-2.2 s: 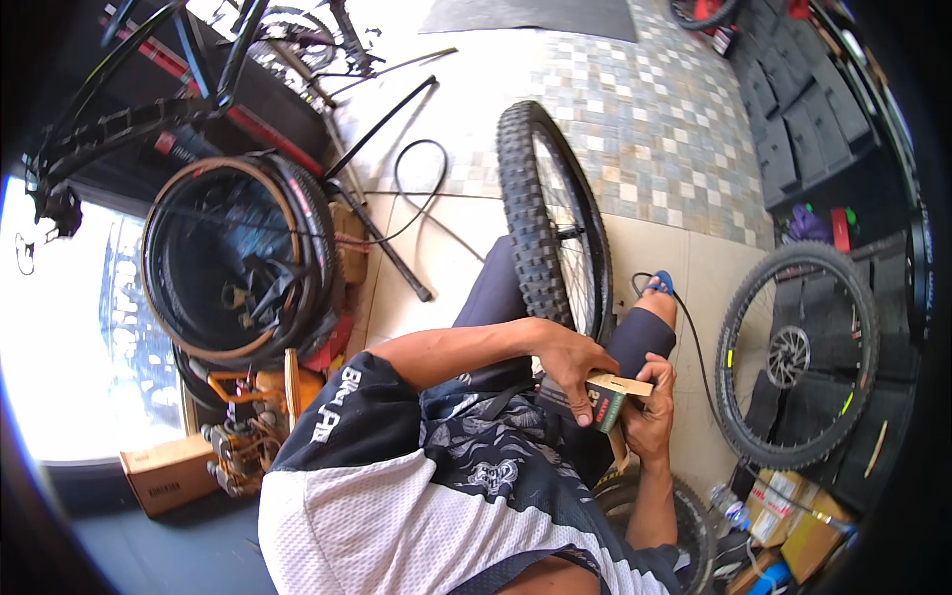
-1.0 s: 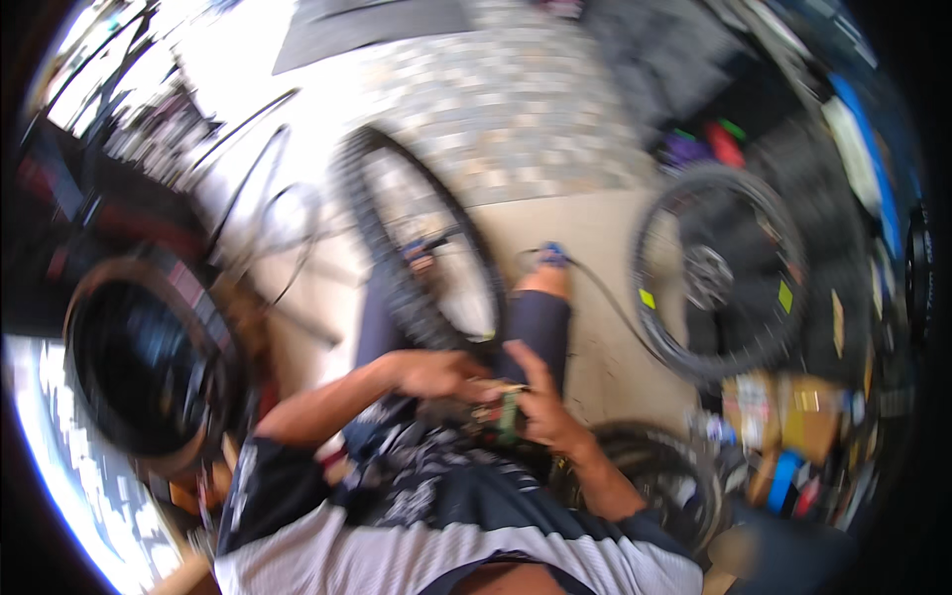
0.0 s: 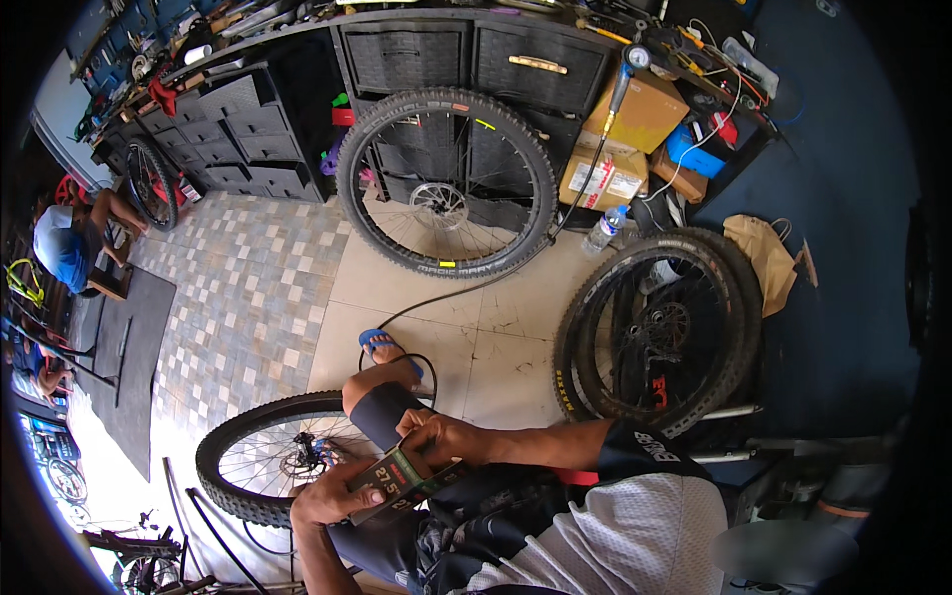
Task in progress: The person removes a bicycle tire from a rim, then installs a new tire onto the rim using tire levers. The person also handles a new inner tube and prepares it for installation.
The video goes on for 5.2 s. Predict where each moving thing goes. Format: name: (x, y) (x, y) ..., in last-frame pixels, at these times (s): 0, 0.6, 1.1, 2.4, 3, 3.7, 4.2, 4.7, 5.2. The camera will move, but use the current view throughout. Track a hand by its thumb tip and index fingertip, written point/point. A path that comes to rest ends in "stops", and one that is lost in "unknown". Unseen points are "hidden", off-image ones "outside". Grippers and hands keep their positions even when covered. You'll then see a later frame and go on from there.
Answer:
cardboard inner tube box: (399, 480) (401, 408) (303, 392) (524, 300) (515, 338) stops
black rubber inner tube: hidden hidden (388, 357) (261, 399) (258, 404) (278, 430) (293, 434) (207, 430) (222, 421)
left hand: (384, 496)/(387, 470) (323, 403)/(361, 390) (250, 393)/(286, 361) (288, 409)/(233, 391) (286, 418)/(241, 394) (305, 441)/(251, 403) (324, 467)/(270, 406) (203, 441)/(206, 423) (246, 433)/(216, 419)
right hand: (415, 478)/(399, 467) (437, 385)/(434, 374) (405, 357)/(399, 346) (507, 313)/(519, 279) (275, 393)/(271, 382) (294, 416)/(297, 407) (304, 427)/(321, 404) (377, 442)/(393, 416) (471, 330)/(470, 288)

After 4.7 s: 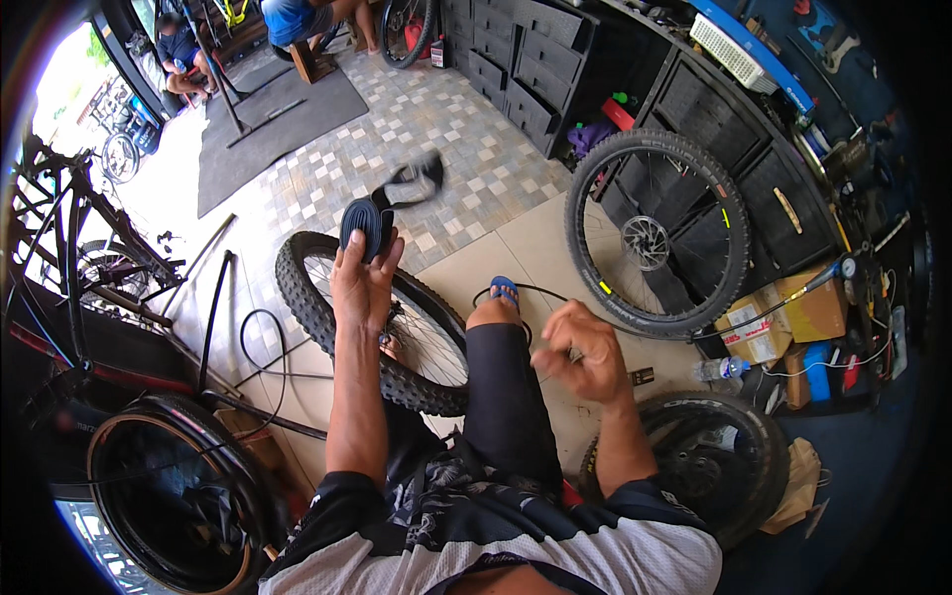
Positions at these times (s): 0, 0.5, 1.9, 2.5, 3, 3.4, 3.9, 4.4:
black rubber inner tube: (369, 226) (391, 232) (459, 271) (505, 293) (549, 268) (507, 232) (516, 183) (514, 165)
left hand: (360, 230)/(369, 220) (407, 261)/(381, 227) (277, 248)/(297, 244) (285, 250)/(296, 248) (363, 319)/(372, 282) (289, 259)/(298, 229) (293, 263)/(299, 243) (272, 232)/(279, 225)
right hand: (530, 364)/(557, 356) (599, 348)/(623, 320) (632, 314)/(649, 275) (764, 308)/(757, 277) (789, 242)/(785, 222) (807, 228)/(797, 207) (836, 108)/(820, 96) (858, 103)/(839, 96)

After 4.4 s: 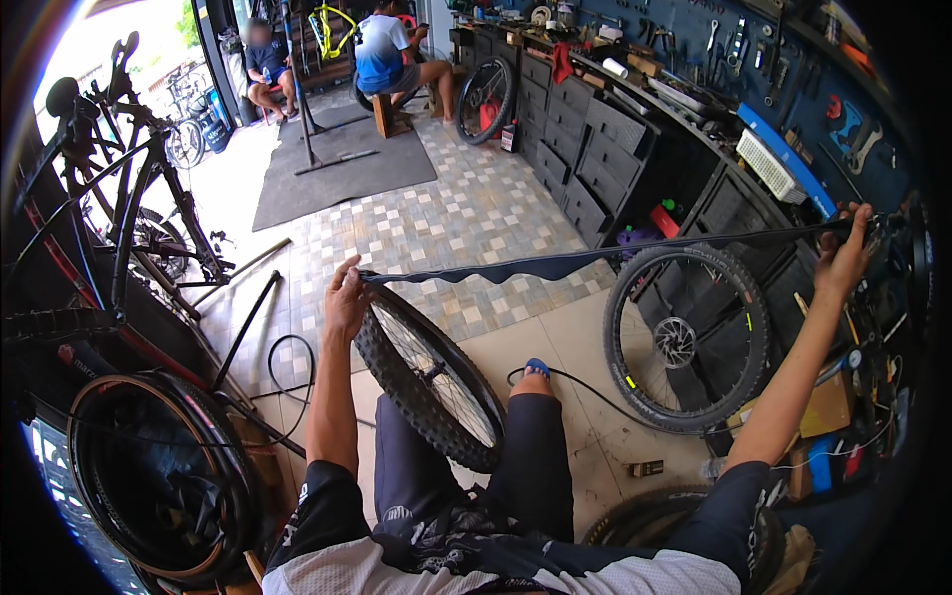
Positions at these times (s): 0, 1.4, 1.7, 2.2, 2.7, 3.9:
black rubber inner tube: (595, 259) (552, 293) (556, 283) (519, 329) (485, 281) (515, 367)
left hand: (353, 267)/(359, 263) (557, 304)/(548, 273) (516, 294)/(510, 286) (385, 297)/(384, 297) (318, 207)/(321, 223) (526, 327)/(529, 353)
right hand: (864, 207)/(850, 204) (545, 294)/(541, 247) (599, 284)/(590, 234) (678, 353)/(686, 324) (686, 407)/(697, 399) (551, 333)/(556, 336)

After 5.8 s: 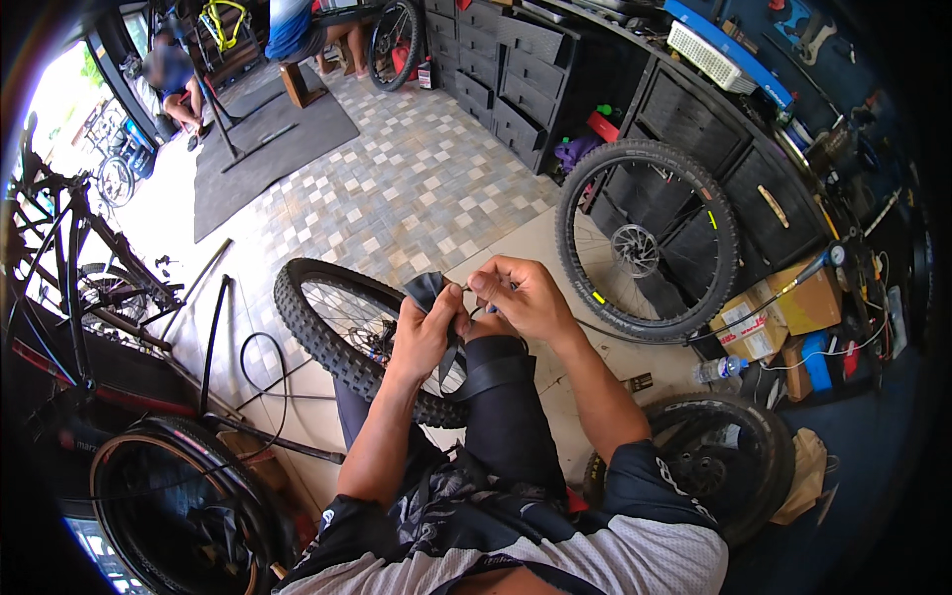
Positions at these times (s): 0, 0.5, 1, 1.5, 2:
black rubber inner tube: (445, 323) (481, 295) (516, 267) (475, 288) (484, 268)
left hand: (453, 283)/(460, 311) (494, 261)/(498, 284) (527, 244)/(528, 262) (477, 268)/(480, 288) (480, 250)/(485, 268)
right hand: (465, 284)/(467, 284) (521, 273)/(520, 266) (631, 202)/(628, 201) (772, 146)/(773, 138) (781, 175)/(786, 178)

